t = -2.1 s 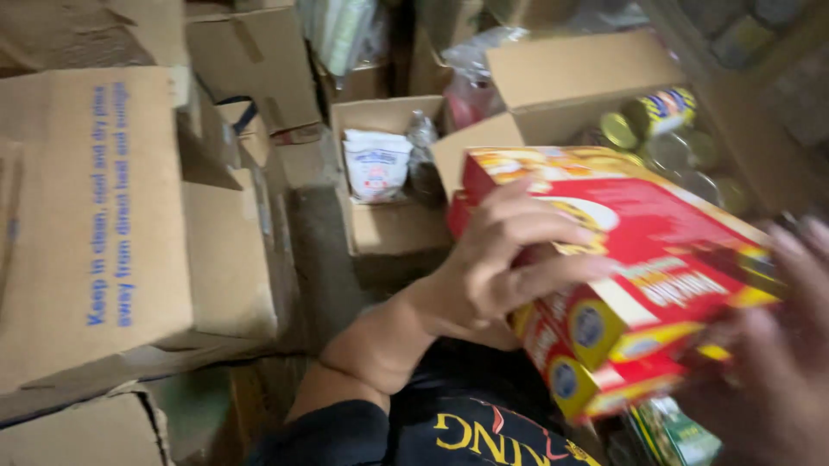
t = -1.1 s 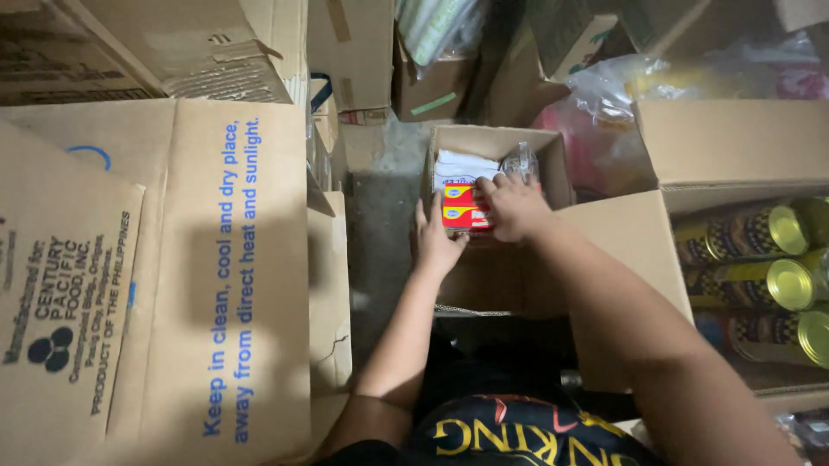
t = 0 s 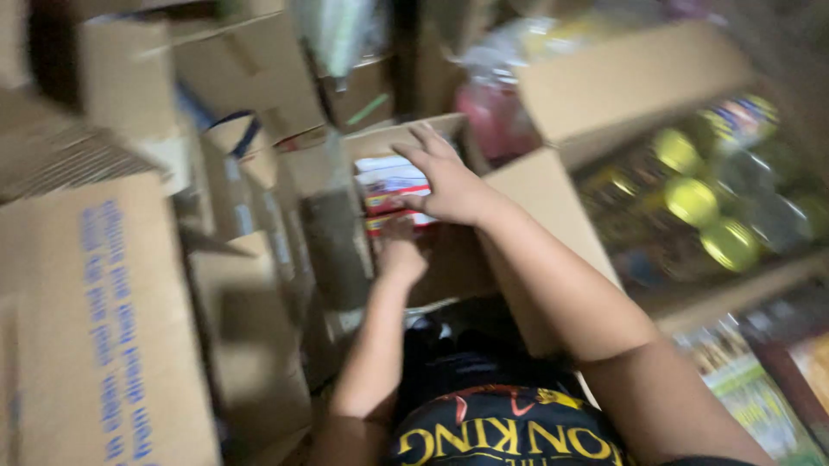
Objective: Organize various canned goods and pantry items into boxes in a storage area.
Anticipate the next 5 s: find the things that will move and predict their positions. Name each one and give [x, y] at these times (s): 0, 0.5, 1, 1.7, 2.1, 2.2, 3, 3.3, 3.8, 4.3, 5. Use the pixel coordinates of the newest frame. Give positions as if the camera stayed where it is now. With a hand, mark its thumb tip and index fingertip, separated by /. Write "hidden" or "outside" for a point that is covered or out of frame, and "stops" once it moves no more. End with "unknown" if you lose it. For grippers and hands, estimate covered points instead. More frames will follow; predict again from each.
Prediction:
pair of red pancake mix boxes: [395, 211] [423, 219] stops
single red pancake mix box: [813, 369] [813, 369] [800, 340] outside outside outside [436, 242] [423, 256] [423, 247] [436, 256] [436, 256]
green-labelled bag of nuts: [738, 395] [738, 395] [738, 395] [738, 395] [738, 395] [738, 395] [738, 395] [738, 395] [738, 395] [738, 395] [760, 425]
left hand: [427, 250]/[408, 214] [706, 248]/[702, 191] outside outside [735, 294]/[743, 239] [637, 268]/[632, 230] [468, 301]/[441, 293] [464, 291]/[440, 284] [457, 287]/[419, 260] [454, 237]/[442, 220] [751, 437]/[784, 375]
right hand: [411, 204]/[402, 146] outside outside outside outside outside [458, 251]/[436, 223] [439, 268]/[417, 241] [435, 257]/[427, 223] [559, 238]/[570, 213] outside

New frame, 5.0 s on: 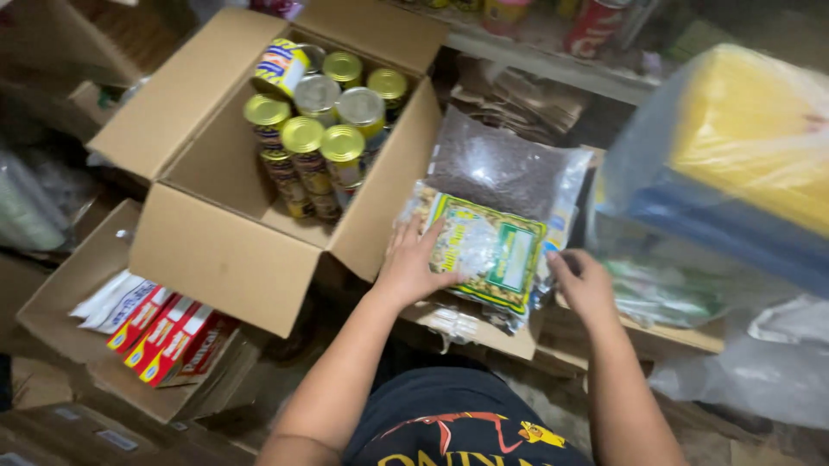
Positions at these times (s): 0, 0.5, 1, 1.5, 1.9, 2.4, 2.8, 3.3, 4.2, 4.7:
green-labelled bag of nuts: [482, 252] [489, 251] [511, 233] [384, 245] outside [158, 280] [199, 297] [203, 284] [190, 274] [222, 286]
left hand: [458, 273]/[441, 216] [453, 280]/[456, 222] [471, 288]/[436, 222] [278, 411]/[222, 308] outside [97, 273]/[102, 256] [178, 281]/[177, 282] [178, 263]/[177, 261] [222, 331]/[198, 302] [239, 331]/[206, 293]
right hand: [548, 254]/[555, 253] [513, 271]/[536, 261] [562, 262]/[568, 233] [449, 274]/[429, 209] [222, 343]/[204, 323] [280, 281]/[269, 267] [269, 289]/[247, 274] [238, 303]/[202, 270] [234, 295]/[191, 271] [257, 310]/[251, 304]

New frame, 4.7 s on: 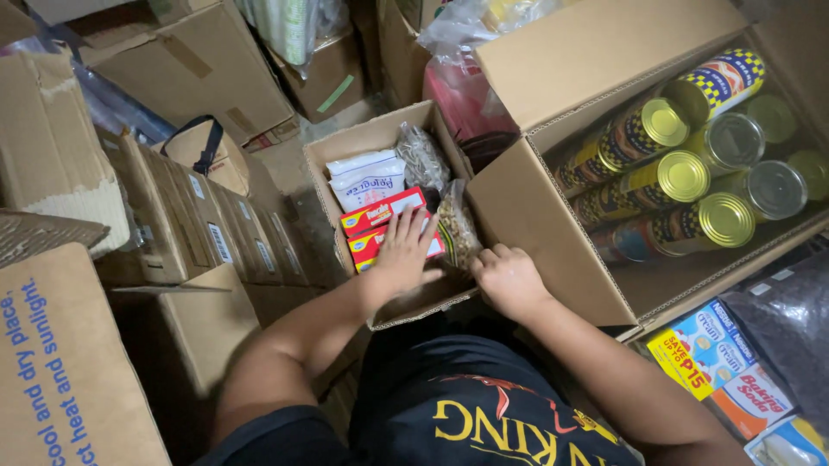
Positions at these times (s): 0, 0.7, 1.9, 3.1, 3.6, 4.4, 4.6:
clear bag of chocolate chips: [790, 317] [790, 317] outside outside outside [428, 192] [368, 193]
left hand: [440, 273]/[436, 220] [605, 247]/[646, 158] [768, 309]/[738, 315] outside/[816, 294] outside [370, 202]/[396, 165] [323, 177]/[348, 159]
right hand: [484, 278]/[482, 269] [728, 331]/[738, 322] [818, 401]/outside outside outside [523, 312]/[535, 238] [433, 261]/[445, 206]

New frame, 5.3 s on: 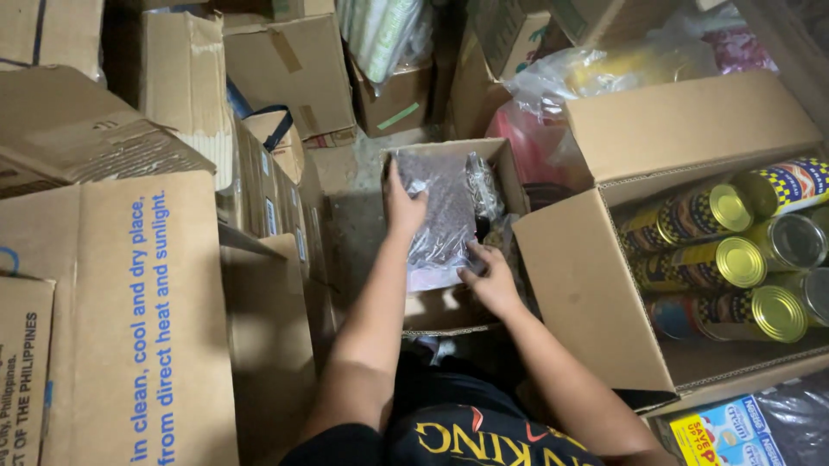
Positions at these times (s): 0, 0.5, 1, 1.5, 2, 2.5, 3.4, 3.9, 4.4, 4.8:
clear bag of chocolate chips: [435, 214] [439, 221] [442, 219] [458, 207] [475, 146] [449, 155] [449, 175] [453, 189] [477, 196] [477, 196]
left hand: [435, 188]/[409, 161] [472, 211]/[449, 178] [459, 278]/[450, 251] [451, 225]/[447, 222] [462, 104]/[456, 98] [380, 130]/[364, 112] [410, 145]/[408, 124] [451, 224]/[439, 169] [565, 142]/[556, 74] outside
right hand: [460, 269]/[470, 243] [465, 291]/[482, 242] [560, 368]/[559, 334] [533, 284]/[526, 255] [514, 165]/[466, 188] [571, 148]/[521, 124] [482, 183]/[503, 152] [473, 232]/[471, 180] [594, 247]/[643, 196] outside

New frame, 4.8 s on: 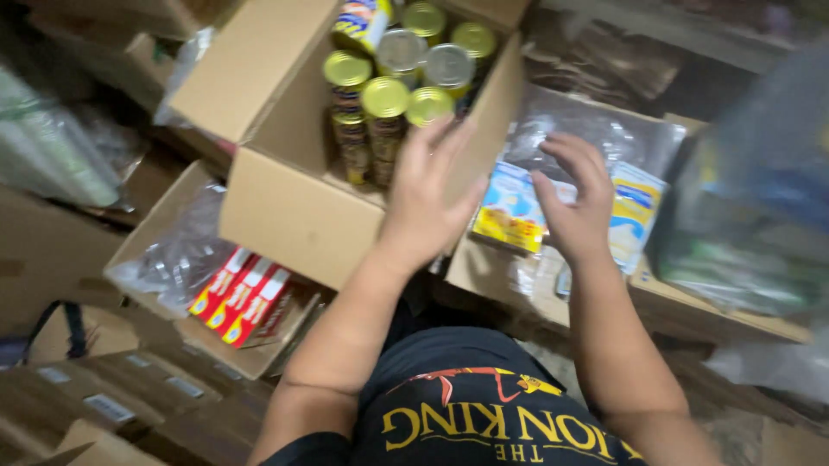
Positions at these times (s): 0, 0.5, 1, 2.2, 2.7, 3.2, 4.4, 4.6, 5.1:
clear bag of chocolate chips: [589, 133] [589, 133] [565, 128] [602, 77] [693, 62] [355, 191] [247, 274] stops
left hand: [474, 181]/[457, 120] [569, 219]/[567, 174] [576, 213]/[556, 165] [572, 207]/[556, 165] [524, 133]/[554, 132] [245, 280]/[250, 244] [217, 288]/[172, 288] [223, 282]/[184, 282] [224, 249]/[180, 243]
right hand: [529, 179]/[540, 150] [619, 157]/[657, 132] [620, 143]/[659, 119] outside outside [414, 19]/[417, 9] [252, 222]/[251, 221] [250, 226]/[250, 223] [254, 238]/[213, 226]

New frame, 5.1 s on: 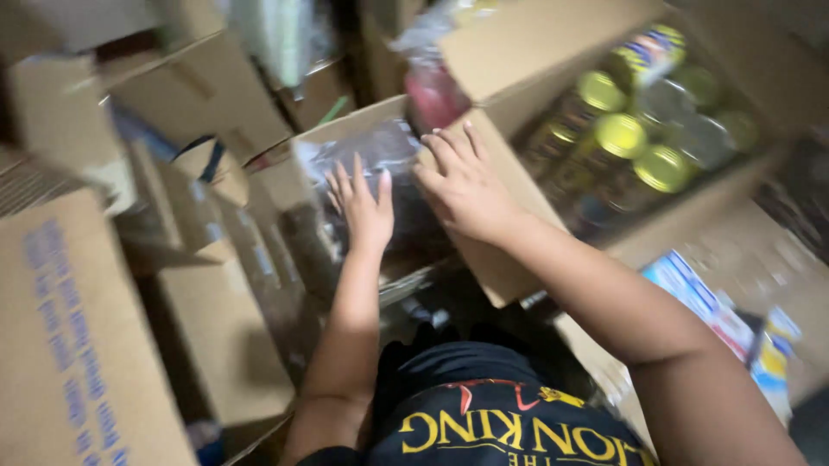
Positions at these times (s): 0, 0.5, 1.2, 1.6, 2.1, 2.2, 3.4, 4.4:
clear bag of chocolate chips: [395, 214] [380, 204] stops
blue Nestle cream twin pack: [680, 287] [680, 287] [681, 283] [685, 299] [755, 365] [696, 352] [381, 264] [408, 267]
left hand: [392, 182]/[363, 156] [710, 317]/[741, 290] [686, 335]/[689, 267] [681, 346]/[706, 270] [713, 426]/[780, 341] [652, 413]/[746, 392] [377, 275]/[364, 257] [515, 248]/[514, 226]
right hand: [444, 194]/[424, 165] [779, 330]/[803, 318] [755, 368]/[774, 334] [755, 363]/[773, 327] [825, 352]/[769, 297] [742, 365]/[738, 270] [394, 273]/[374, 254] [644, 239]/[647, 230]

